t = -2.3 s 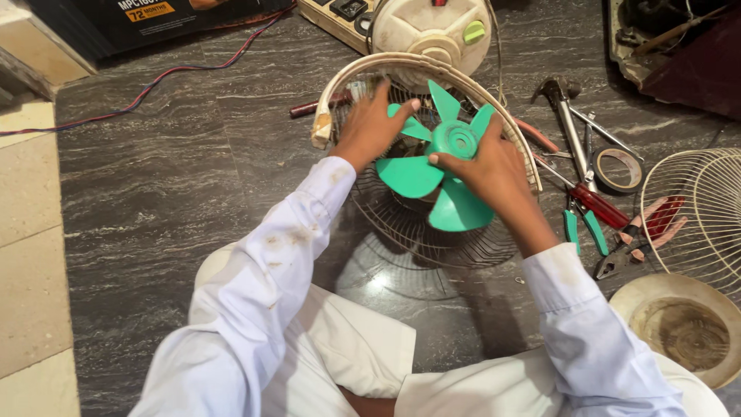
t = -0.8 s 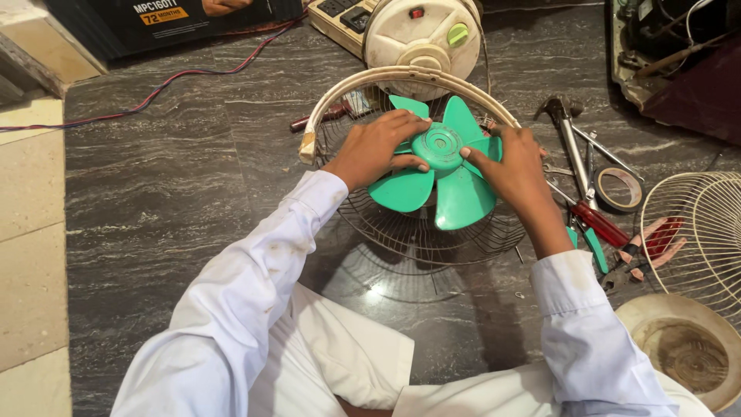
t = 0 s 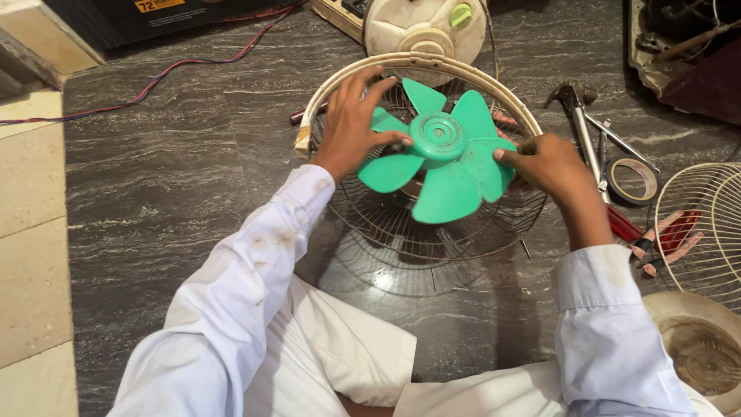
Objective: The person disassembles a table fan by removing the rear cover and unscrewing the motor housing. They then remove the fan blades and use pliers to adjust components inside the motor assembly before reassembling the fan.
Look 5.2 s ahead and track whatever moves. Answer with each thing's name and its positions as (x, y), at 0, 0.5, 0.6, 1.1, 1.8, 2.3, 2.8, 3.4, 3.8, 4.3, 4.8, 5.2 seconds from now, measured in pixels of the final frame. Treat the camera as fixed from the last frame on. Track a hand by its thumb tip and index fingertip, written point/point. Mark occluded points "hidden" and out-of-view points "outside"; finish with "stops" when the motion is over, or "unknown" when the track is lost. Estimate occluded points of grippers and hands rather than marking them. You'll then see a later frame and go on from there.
green plastic fan blade: (438, 137) (435, 137) (436, 137) (432, 180) (496, 181) (452, 189) (463, 200) (468, 193) (473, 162) (482, 146) (469, 128) (488, 117)
cream table fan body with wire guard: (423, 114) (425, 115) (426, 114) (437, 125) (564, 116) (422, 74) (383, 114) (380, 132) (416, 104) (420, 97) (425, 81) (423, 58)
left hand: (406, 146)/(391, 84) (394, 117)/(367, 139) (396, 118)/(364, 142) (386, 170)/(392, 175) (453, 149)/(456, 140) (405, 192)/(405, 189) (439, 219)/(417, 227) (443, 86)/(456, 60) (455, 120)/(468, 85) (500, 97)/(514, 67) (486, 81)/(475, 52) (500, 62)/(482, 23)
right hand: (500, 154)/(516, 161) (533, 150)/(533, 164) (536, 151)/(527, 166) (565, 140)/(567, 131) (655, 111)/(687, 68) (481, 122)/(481, 59) (491, 122)/(486, 70) (501, 124)/(498, 68) (511, 132)/(504, 93) (519, 108)/(579, 41) (503, 104)/(570, 56) (545, 110)/(564, 100)

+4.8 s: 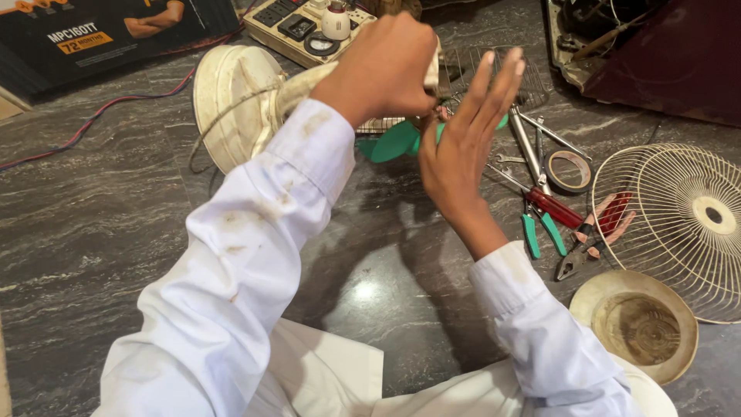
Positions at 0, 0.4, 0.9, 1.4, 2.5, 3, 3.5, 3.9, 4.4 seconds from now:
green plastic fan blade: (411, 139) (429, 127) (437, 121) (441, 123) (438, 133) (435, 135) (432, 133) (431, 132) (429, 126)
cream table fan body with wire guard: (347, 104) (347, 90) (343, 81) (350, 85) (355, 96) (350, 96) (348, 94) (343, 91) (342, 82)
large pliers with salmon-red handles: (445, 143) (445, 143) (465, 149) (457, 193) (486, 195) (506, 182) (495, 162) (467, 189) (456, 212)
left hand: (420, 94)/(406, 68) (431, 75)/(409, 39) (437, 63)/(418, 32) (440, 65)/(432, 37) (439, 91)/(424, 61) (435, 91)/(420, 66) (433, 90)/(417, 60) (425, 83)/(410, 50) (431, 76)/(410, 38)
right hand: (440, 113)/(490, 65) (480, 114)/(498, 103) (438, 150)/(472, 128) (440, 204)/(457, 191) (483, 231)/(488, 232) (509, 224)/(523, 220) (495, 191)/(518, 186) (462, 216)/(470, 225) (450, 224)/(459, 239)

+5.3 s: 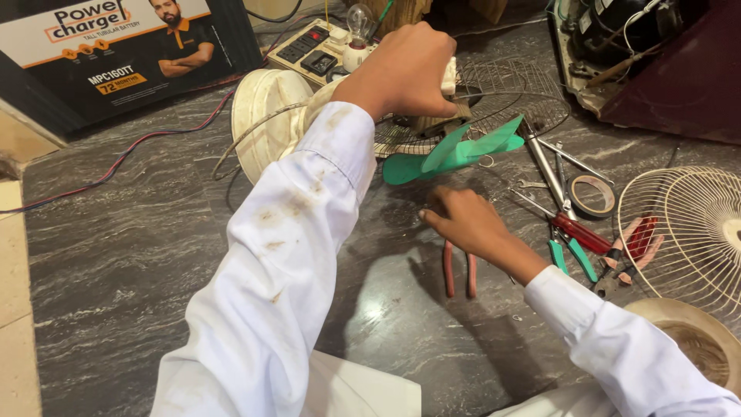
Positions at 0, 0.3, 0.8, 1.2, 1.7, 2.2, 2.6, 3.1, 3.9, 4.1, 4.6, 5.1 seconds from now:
green plastic fan blade: (456, 154) (441, 158) (447, 157) (448, 157) (444, 157) (452, 155) (447, 156) (447, 155) (445, 154) (446, 154) (440, 154) (449, 153)
cream table fan body with wire guard: (370, 116) (369, 116) (374, 115) (376, 113) (370, 110) (378, 113) (376, 106) (376, 105) (371, 101) (372, 102) (371, 103) (379, 107)
left hand: (454, 109)/(430, 69) (450, 112)/(430, 72) (456, 115)/(432, 74) (453, 110)/(432, 75) (453, 110)/(435, 70) (443, 104)/(431, 61) (441, 99)/(428, 59) (443, 105)/(437, 56) (443, 103)/(434, 58) (446, 100)/(442, 49) (455, 115)/(467, 91) (420, 166)/(424, 115)
right hand: (424, 216)/(434, 202) (438, 174)/(451, 122) (469, 131)/(495, 66) (479, 104)/(488, 48) (460, 126)/(505, 70) (483, 161)/(511, 116) (464, 154)/(488, 100) (464, 164)/(479, 125) (472, 123)/(506, 63) (470, 114)/(507, 55) (457, 130)/(516, 50) (460, 127)/(520, 42)

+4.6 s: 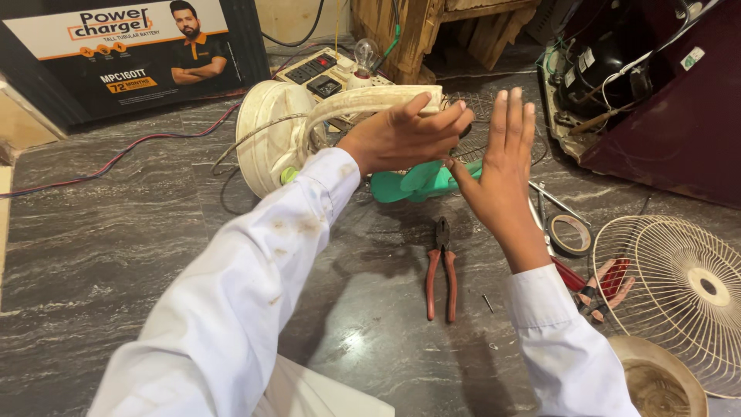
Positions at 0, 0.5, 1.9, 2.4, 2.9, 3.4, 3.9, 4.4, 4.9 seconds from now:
green plastic fan blade: (431, 181) (440, 181) (457, 207) (463, 216) (445, 174) (443, 180) (452, 188) (463, 194) (462, 205)
cream table fan body with wire guard: (370, 127) (377, 132) (374, 162) (387, 172) (387, 126) (385, 133) (385, 144) (387, 152) (389, 167)
large pliers with salmon-red handles: (441, 266) (441, 266) (437, 264) (437, 261) (439, 230) (497, 230) (485, 221) (480, 220) (488, 238)
left hand: (447, 146)/(460, 125) (411, 192)/(419, 144) (442, 202)/(442, 195) (447, 209)/(446, 209) (429, 164)/(431, 155) (420, 171)/(424, 159) (427, 179)/(433, 154) (440, 186)/(442, 172) (444, 200)/(446, 187)
right hand: (449, 160)/(506, 94) (451, 158)/(510, 87) (415, 280)/(441, 262) (430, 238)/(424, 255) (420, 231)/(440, 251) (505, 262)/(530, 251) (484, 257)/(518, 246) (472, 247)/(505, 230) (474, 238)/(514, 249)

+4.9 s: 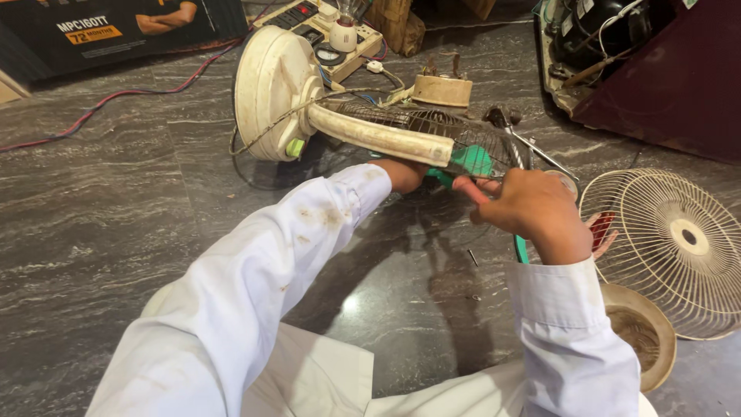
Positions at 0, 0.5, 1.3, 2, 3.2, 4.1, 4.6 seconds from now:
green plastic fan blade: (452, 164) (426, 185) (415, 192) (420, 195) stops
cream table fan body with wire guard: (376, 125) (387, 139) (378, 149) (372, 150) stops
large pliers with salmon-red handles: (472, 189) (433, 245) (422, 255) (518, 227) (474, 142) (485, 141) (481, 153)
left hand: (433, 159)/(436, 146) (407, 216)/(408, 200) (389, 234)/(387, 200) (423, 186)/(420, 178) (431, 194)/(439, 169) (426, 191)/(427, 178) (425, 191)/(418, 174)
right hand: (461, 193)/(501, 204) (429, 262)/(453, 261) (437, 282)/(454, 275) (512, 238)/(576, 216) (487, 127)/(509, 101) (511, 110)/(534, 80) (499, 119)/(533, 77)

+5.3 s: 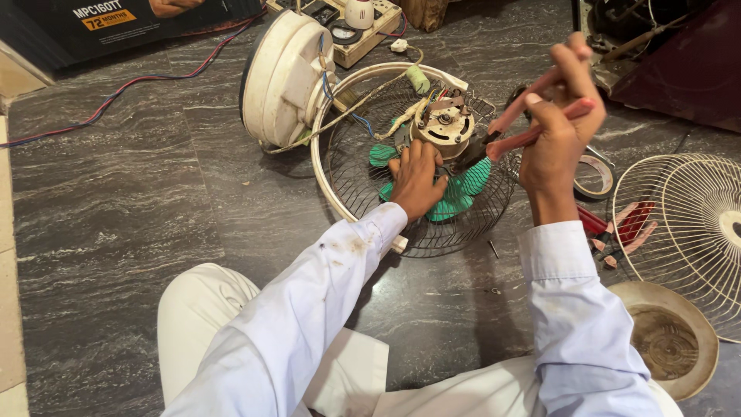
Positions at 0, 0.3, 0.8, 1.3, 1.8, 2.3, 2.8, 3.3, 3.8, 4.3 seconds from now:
large pliers with salmon-red handles: (509, 127) (502, 123) (495, 129) (494, 128) (495, 130) (501, 127) (490, 124) (498, 91) (516, 101) (513, 99)
left hand: (445, 180)/(437, 161) (446, 181)/(438, 160) (446, 181)/(438, 160) (445, 183)/(437, 162) (398, 120)/(396, 118) (483, 168)/(475, 100) (498, 164)/(468, 126) (480, 101)/(519, 78) (537, 84)/(589, 73) (504, 158)/(501, 133)
right hand: (534, 103)/(551, 48) (513, 120)/(509, 54) (504, 124)/(503, 59) (509, 106)/(513, 54) (513, 112)/(499, 69) (529, 99)/(501, 68) (504, 75)/(556, 33) (478, 63)/(598, 34) (495, 77)/(568, 67) (516, 84)/(562, 78)

